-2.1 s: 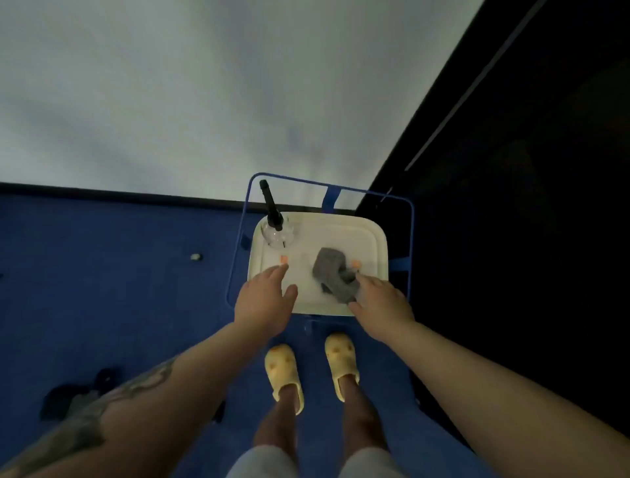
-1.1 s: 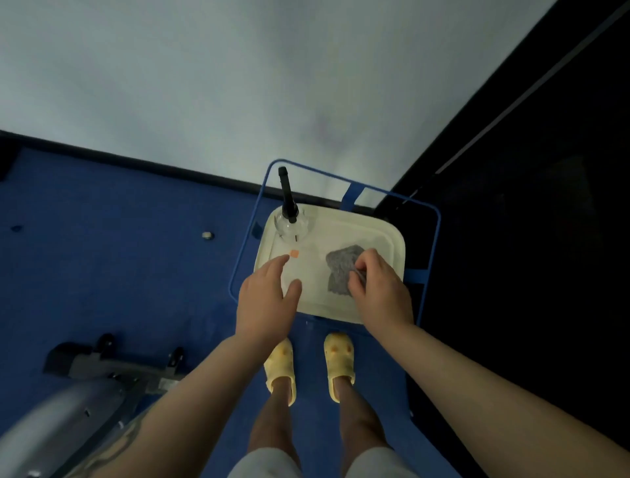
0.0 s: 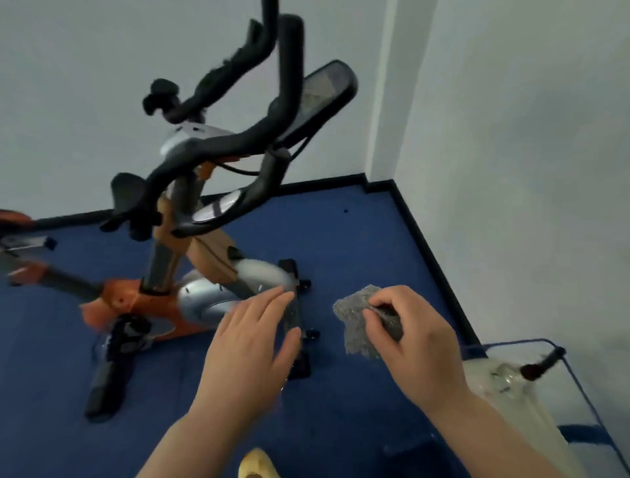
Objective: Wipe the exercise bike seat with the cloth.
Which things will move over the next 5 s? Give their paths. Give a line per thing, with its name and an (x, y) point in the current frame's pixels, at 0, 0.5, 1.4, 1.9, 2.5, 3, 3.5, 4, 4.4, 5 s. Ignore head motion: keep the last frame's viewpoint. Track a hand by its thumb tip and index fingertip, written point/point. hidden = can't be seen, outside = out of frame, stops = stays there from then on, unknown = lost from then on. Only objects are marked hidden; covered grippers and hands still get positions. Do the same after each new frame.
gray cloth: (361, 320) (33, 365) outside outside outside outside outside outside outside outside
left hand: (299, 328)/(293, 289) outside outside outside outside outside outside outside outside outside
right hand: (373, 309)/(374, 308) (35, 350)/(30, 346) outside outside outside outside outside outside outside outside

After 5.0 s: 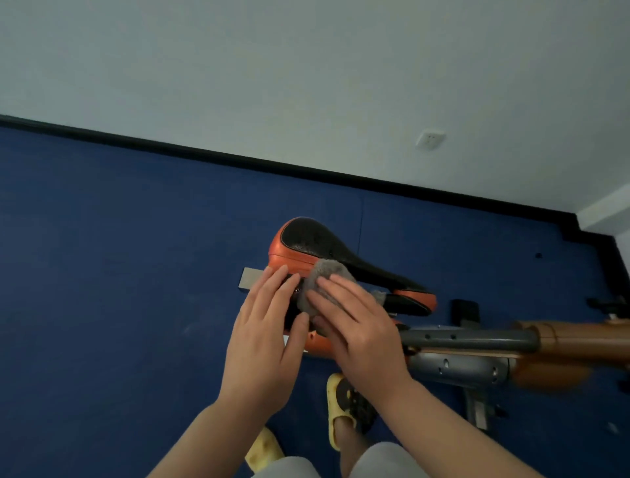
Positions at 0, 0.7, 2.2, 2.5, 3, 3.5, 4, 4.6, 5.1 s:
gray cloth: (324, 283) (366, 289) (312, 288) (314, 291) (381, 289) (395, 286) (405, 289) (356, 268) (331, 245)
left hand: (305, 313)/(300, 272) (346, 324)/(342, 282) (277, 347)/(270, 292) (297, 343)/(294, 287) (335, 329)/(335, 278) (361, 298)/(334, 258) (362, 297)/(333, 258) (303, 262)/(284, 226) (299, 264)/(282, 233)
right hand: (321, 312)/(316, 287) (366, 317)/(360, 291) (310, 316)/(303, 289) (314, 326)/(303, 296) (376, 318)/(375, 289) (400, 318)/(392, 290) (411, 297)/(399, 268) (359, 267)/(348, 241) (334, 259)/(315, 235)

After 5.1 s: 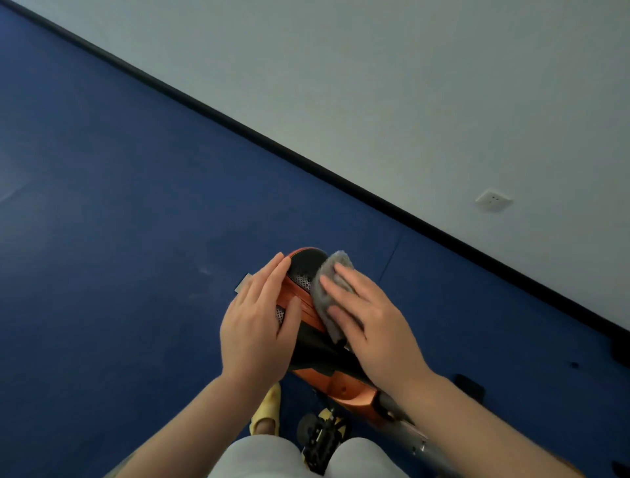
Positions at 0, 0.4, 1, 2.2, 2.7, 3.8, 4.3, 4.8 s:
gray cloth: (333, 291) (307, 273) (304, 267) (395, 362) (423, 404) (358, 322) (317, 258) (303, 262)
left hand: (294, 298)/(289, 259) (277, 291)/(279, 262) (275, 292)/(278, 262) (340, 313)/(343, 279) (347, 318)/(344, 281) (293, 284)/(299, 253) (287, 284)/(293, 261) (288, 287)/(294, 262)
right hand: (331, 306)/(321, 273) (305, 295)/(289, 268) (301, 295)/(289, 265) (393, 368)/(383, 333) (424, 381)/(413, 351) (355, 314)/(349, 284) (313, 244)/(291, 245) (290, 243)/(277, 248)

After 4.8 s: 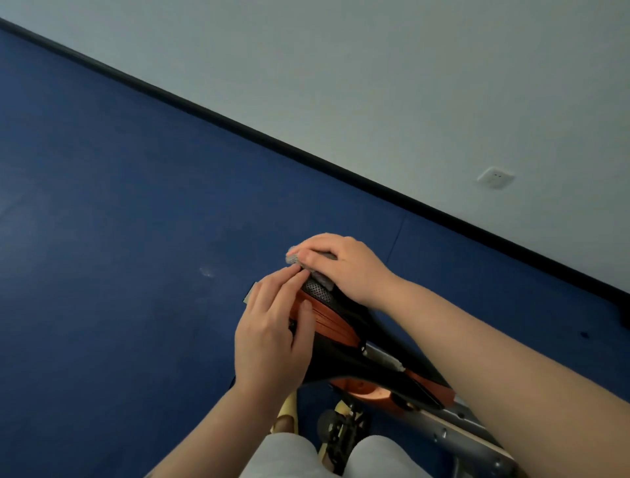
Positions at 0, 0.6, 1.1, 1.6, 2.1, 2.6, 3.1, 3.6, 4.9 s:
gray cloth: (315, 270) (367, 305) (390, 333) (413, 342) (434, 378) (423, 399) (333, 384) (345, 374) (372, 376)
left hand: (303, 300)/(306, 271) (313, 306)/(320, 277) (338, 320)/(352, 293) (351, 324)/(365, 300) (353, 317)/(366, 299) (349, 310)/(366, 294) (349, 309)/(369, 296) (352, 312)/(372, 303) (348, 314)/(372, 306)
right hand: (300, 251)/(285, 257) (364, 290)/(354, 267) (386, 313)/(370, 300) (409, 350)/(408, 329) (468, 372)/(457, 351) (424, 396)/(462, 398) (335, 377)/(364, 362) (337, 362)/(381, 376) (367, 368)/(403, 392)

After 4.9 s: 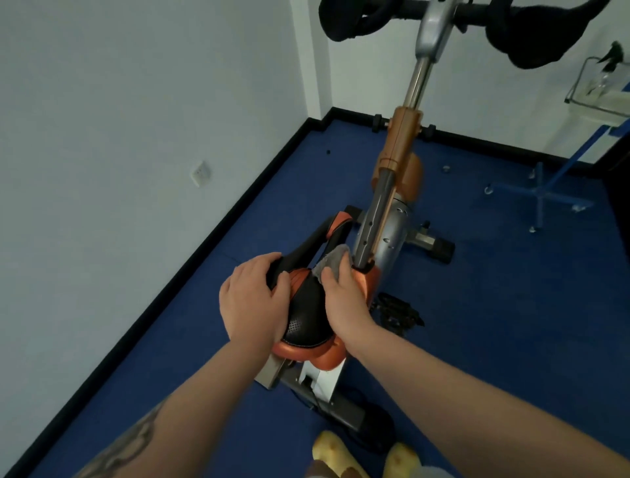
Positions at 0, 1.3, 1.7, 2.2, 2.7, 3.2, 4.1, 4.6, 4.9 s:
gray cloth: (333, 263) (300, 336) (301, 342) (275, 336) (265, 343) (276, 356) (298, 340) (313, 344) (353, 421)
left hand: (284, 272)/(281, 255) (278, 274)/(283, 256) (276, 273)/(284, 255) (288, 272)/(317, 265) (288, 269)/(311, 275) (287, 271)/(309, 276) (284, 273)/(308, 275) (286, 275)/(309, 267) (326, 358)/(354, 358)
right hand: (326, 264)/(344, 243) (276, 344)/(315, 320) (294, 349)/(317, 330) (242, 322)/(275, 309) (236, 321)/(273, 330) (263, 321)/(294, 361) (286, 332)/(324, 339) (314, 333)/(340, 317) (345, 417)/(373, 386)

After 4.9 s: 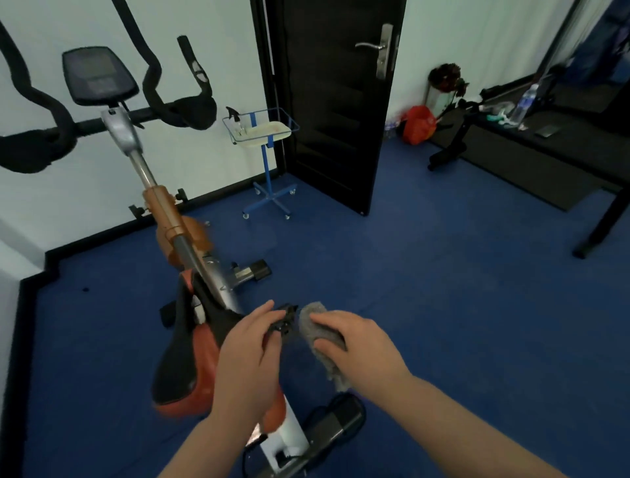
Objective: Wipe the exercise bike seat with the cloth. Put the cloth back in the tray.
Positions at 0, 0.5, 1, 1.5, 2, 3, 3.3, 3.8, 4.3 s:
gray cloth: (320, 335) (444, 264) (451, 224) (451, 173) (412, 143) (326, 92) (310, 83) (272, 79) (270, 105)
left hand: (275, 330)/(286, 311) (352, 290)/(353, 277) (378, 230)/(374, 221) (407, 176)/(396, 172) (382, 158)/(372, 158) (311, 92)/(305, 92) (299, 81)/(293, 81) (260, 81)/(257, 82) (255, 109)/(253, 112)
right hand: (315, 338)/(308, 310) (448, 273)/(428, 249) (451, 225)/(437, 208) (457, 176)/(443, 171) (414, 144)/(401, 140) (327, 93)/(318, 91) (311, 83)/(303, 82) (273, 79)/(267, 78) (270, 103)/(266, 106)

